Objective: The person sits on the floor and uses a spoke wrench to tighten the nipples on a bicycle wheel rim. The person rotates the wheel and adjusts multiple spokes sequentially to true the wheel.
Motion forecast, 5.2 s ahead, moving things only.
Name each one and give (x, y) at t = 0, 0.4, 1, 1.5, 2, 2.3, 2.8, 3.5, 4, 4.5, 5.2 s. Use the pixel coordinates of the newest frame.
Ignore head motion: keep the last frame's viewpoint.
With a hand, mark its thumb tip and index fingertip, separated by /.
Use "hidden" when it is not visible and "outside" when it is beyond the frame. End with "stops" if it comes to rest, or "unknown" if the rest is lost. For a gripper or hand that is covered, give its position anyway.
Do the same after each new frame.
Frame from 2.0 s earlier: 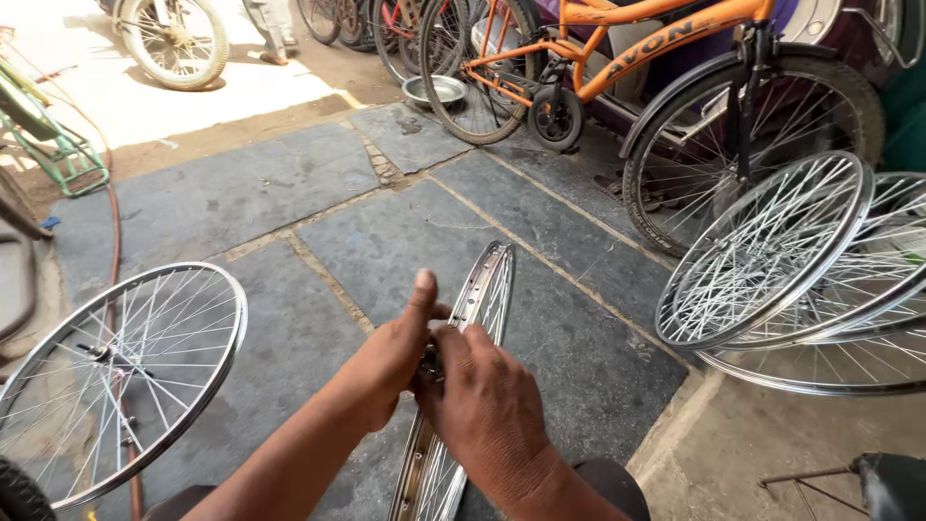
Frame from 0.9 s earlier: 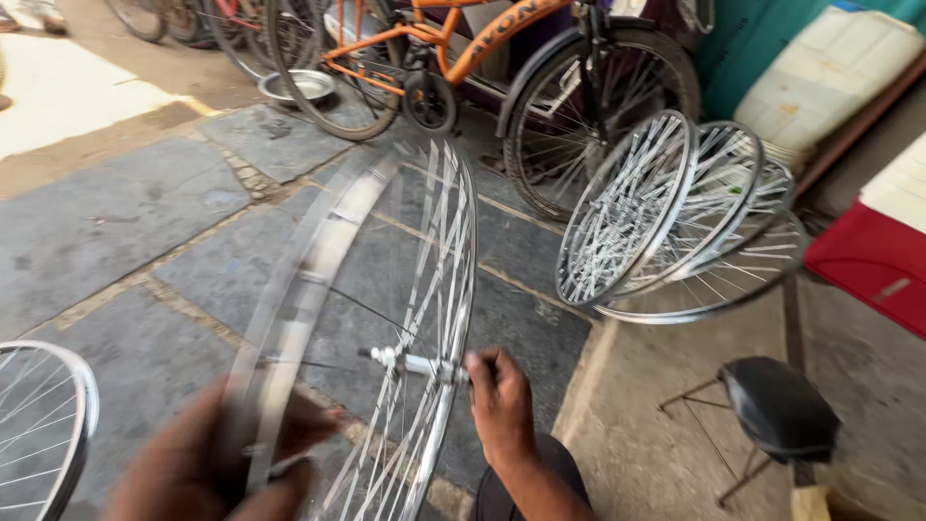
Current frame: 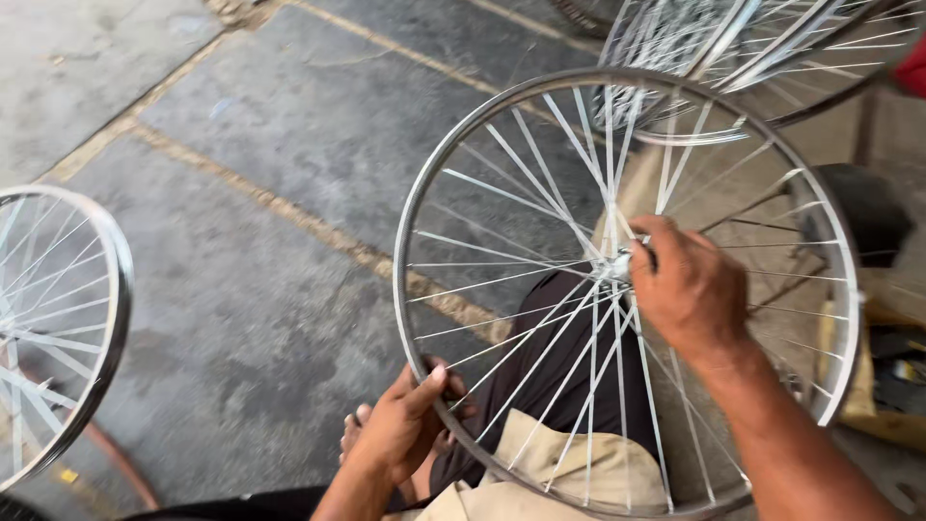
round metal spoke wrench: hidden hidden (530, 379) (483, 370) (471, 363) (457, 365) (446, 377) (449, 376) (442, 376) (447, 374) (450, 383)
left hand: (430, 369)/(445, 373) (421, 361)/(442, 357) (418, 348)/(437, 334) (425, 375)/(448, 355) (426, 381)/(442, 352) (425, 380)/(441, 351) (425, 381)/(439, 354) (432, 382)/(441, 351) stops
right hand: (633, 252)/(641, 231) (663, 258)/(680, 244) (534, 373)/(524, 362) (482, 394)/(485, 373) (476, 385)/(471, 362) (467, 387)/(457, 367) (453, 369)/(444, 357) (452, 363)/(459, 358) (452, 391)/(446, 361) (456, 394)/(455, 362) (460, 396)/(453, 364)

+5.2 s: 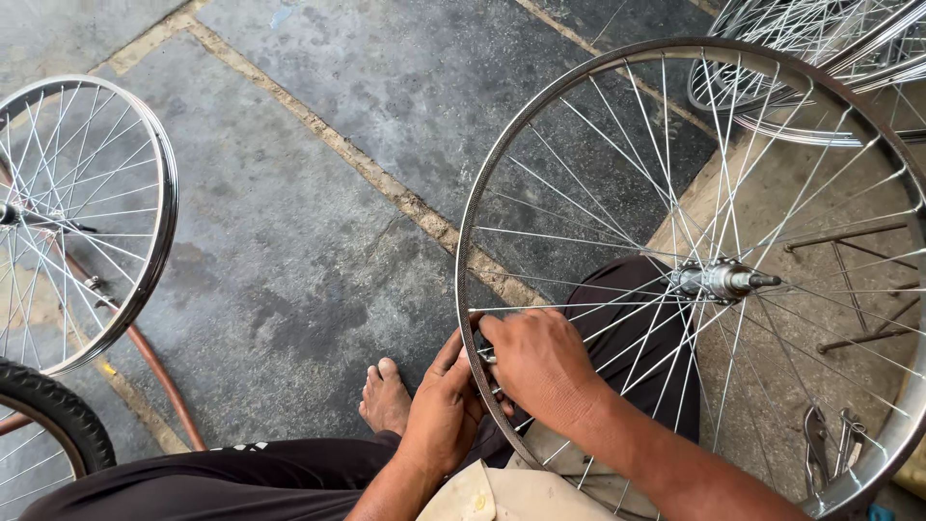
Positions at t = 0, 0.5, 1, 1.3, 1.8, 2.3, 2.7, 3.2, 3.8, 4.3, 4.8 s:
round metal spoke wrench: (488, 355) (487, 354) (491, 332) (517, 346) (489, 358) (492, 355) (494, 362) (492, 358) (494, 356) (489, 348) (505, 355)
right hand: (496, 369)/(494, 336) (495, 365)/(494, 337) (498, 352)/(503, 326) (532, 352)/(520, 327) (493, 350)/(492, 339) (501, 375)/(490, 335) (504, 367)/(496, 337) (496, 361)/(485, 318) (507, 358)/(495, 322) (503, 364)/(496, 348) (505, 352)/(509, 342)

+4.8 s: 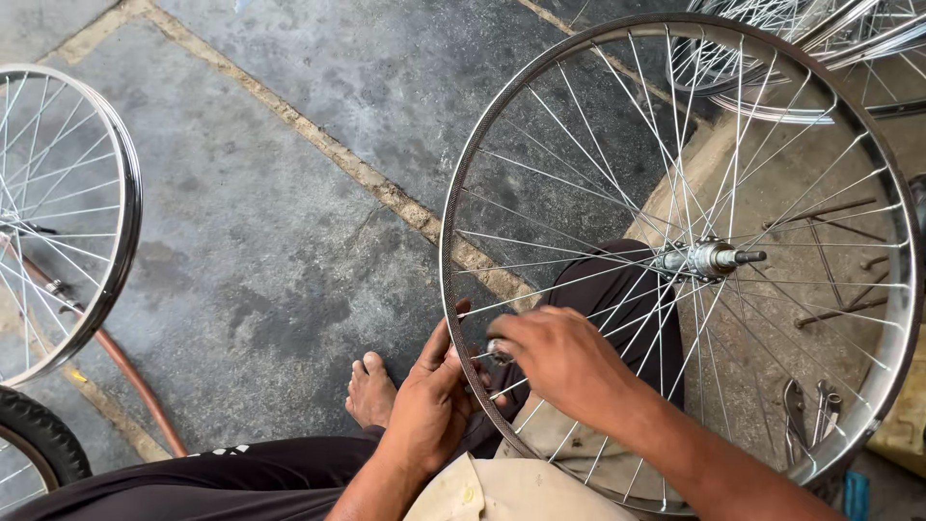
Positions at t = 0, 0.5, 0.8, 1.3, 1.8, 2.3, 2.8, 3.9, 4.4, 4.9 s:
round metal spoke wrench: (499, 350) (489, 364) (490, 353) (488, 358) (487, 367) (481, 362) (483, 364) (484, 333) (489, 351) (493, 368)
left hand: (463, 351)/(464, 309) (464, 350)/(465, 310) (463, 349)/(465, 310) (459, 351)/(463, 313) (464, 350)/(465, 313) (462, 348)/(463, 308) (466, 347)/(466, 307) (459, 329)/(461, 292) (452, 330)/(450, 298) (459, 327)/(460, 292)
right hand: (499, 348)/(502, 337) (497, 364)/(494, 331) (496, 383)/(503, 342) (491, 380)/(495, 330) (494, 374)/(494, 341) (491, 378)/(491, 348) (491, 375)/(489, 345) (492, 359)/(493, 326) (531, 363)/(520, 339) (496, 362)/(502, 350)

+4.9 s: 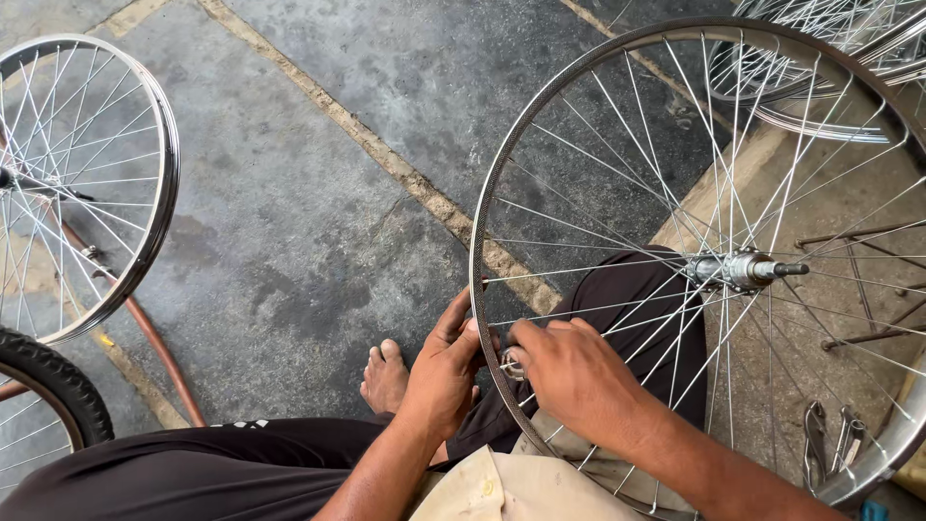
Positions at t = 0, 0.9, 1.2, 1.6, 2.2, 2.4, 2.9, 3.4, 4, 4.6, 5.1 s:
round metal spoke wrench: (514, 363) (519, 364) (517, 363) (548, 335) (515, 365) (518, 360) (520, 364) (521, 361) (528, 369) (522, 368) (515, 341)
left hand: (481, 320)/(483, 286) (483, 319)/(481, 285) (482, 319)/(481, 284) (480, 285)/(482, 257) (492, 285)/(481, 252) (494, 284)/(479, 254) (497, 283)/(481, 249) (496, 285)/(478, 250) (498, 285)/(479, 249) (498, 283)/(479, 248) (501, 259)/(488, 231)
right hand: (517, 357)/(523, 346) (523, 379)/(520, 335) (525, 397)/(526, 350) (539, 361)/(543, 338) (526, 373)/(516, 347) (537, 380)/(528, 356) (529, 390)/(522, 344) (528, 392)/(527, 351) (531, 386)/(531, 347) (529, 374)/(523, 335) (517, 366)/(524, 338)

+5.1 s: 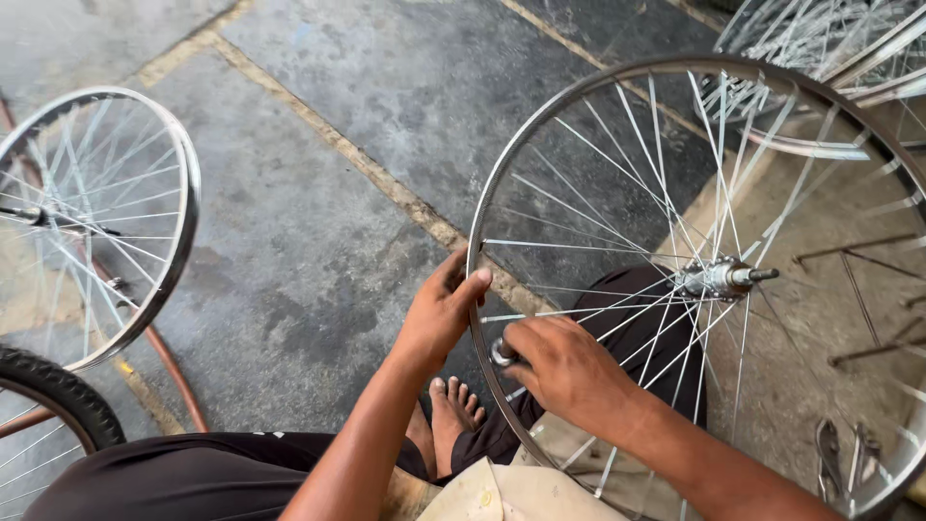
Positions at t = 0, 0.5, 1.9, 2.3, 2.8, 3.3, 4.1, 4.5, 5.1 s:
spoked bicycle wheel with steel rim: (709, 279) (688, 279) (683, 282) (683, 279) (685, 276) (681, 276) (684, 272) (688, 275) (673, 271)
round metal spoke wrench: (503, 352) (494, 351) (495, 353) (494, 353) (493, 354) (486, 353) (494, 353) (490, 355) (520, 372)
left hand: (488, 272)/(475, 245) (489, 263)/(475, 227) (487, 269)/(470, 222) (485, 269)/(468, 222) (485, 272)/(468, 226) (479, 274)/(471, 229) (482, 273)/(468, 225) stops
right hand: (507, 376)/(512, 349) (508, 350)/(508, 338) (507, 366)/(498, 325) (502, 366)/(492, 323) (506, 357)/(493, 329) (494, 379)/(495, 345) (512, 354)/(496, 328) (501, 376)/(500, 343) (526, 372)/(518, 351)

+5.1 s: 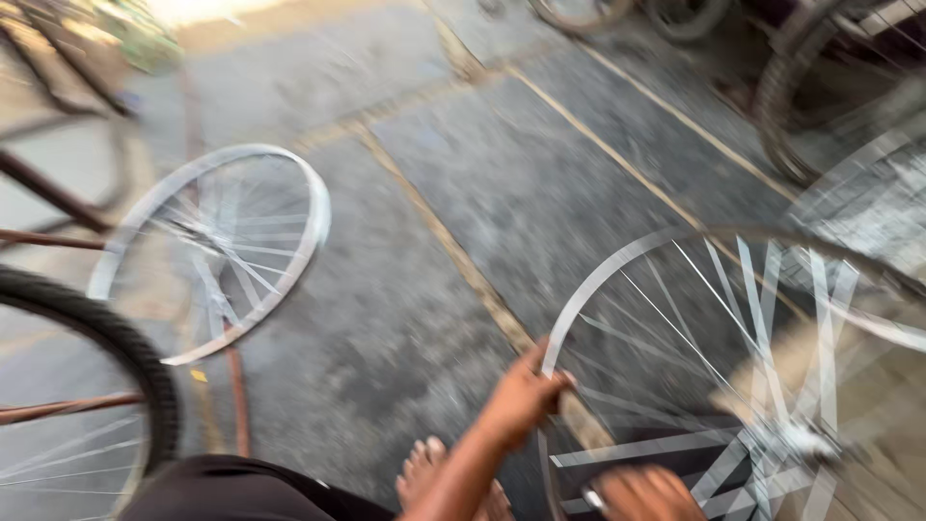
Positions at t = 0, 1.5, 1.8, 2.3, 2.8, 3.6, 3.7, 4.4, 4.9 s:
spoked bicycle wheel with steel rim: (774, 434) (803, 434) (804, 432) (805, 431) (807, 430) (804, 427) (804, 428) (802, 425) (794, 431)
round metal spoke wrench: (595, 499) (583, 510) (586, 501) (589, 506) (582, 508) (594, 501) (581, 504) (588, 497) (577, 435)
left hand: (570, 379)/(562, 338) (579, 379)/(573, 333) (580, 380)/(572, 333) (580, 377)/(574, 331) (581, 376)/(573, 329) (582, 376)/(573, 328) (582, 378)/(573, 329) (581, 377)/(572, 329) (575, 354)/(570, 335)
right hand: (602, 502)/(596, 476) outside/(585, 474) outside/(606, 496) outside/(594, 465) outside/(591, 487) (600, 515)/(598, 459) (599, 515)/(591, 483) outside/(597, 477) (586, 453)/(582, 442)

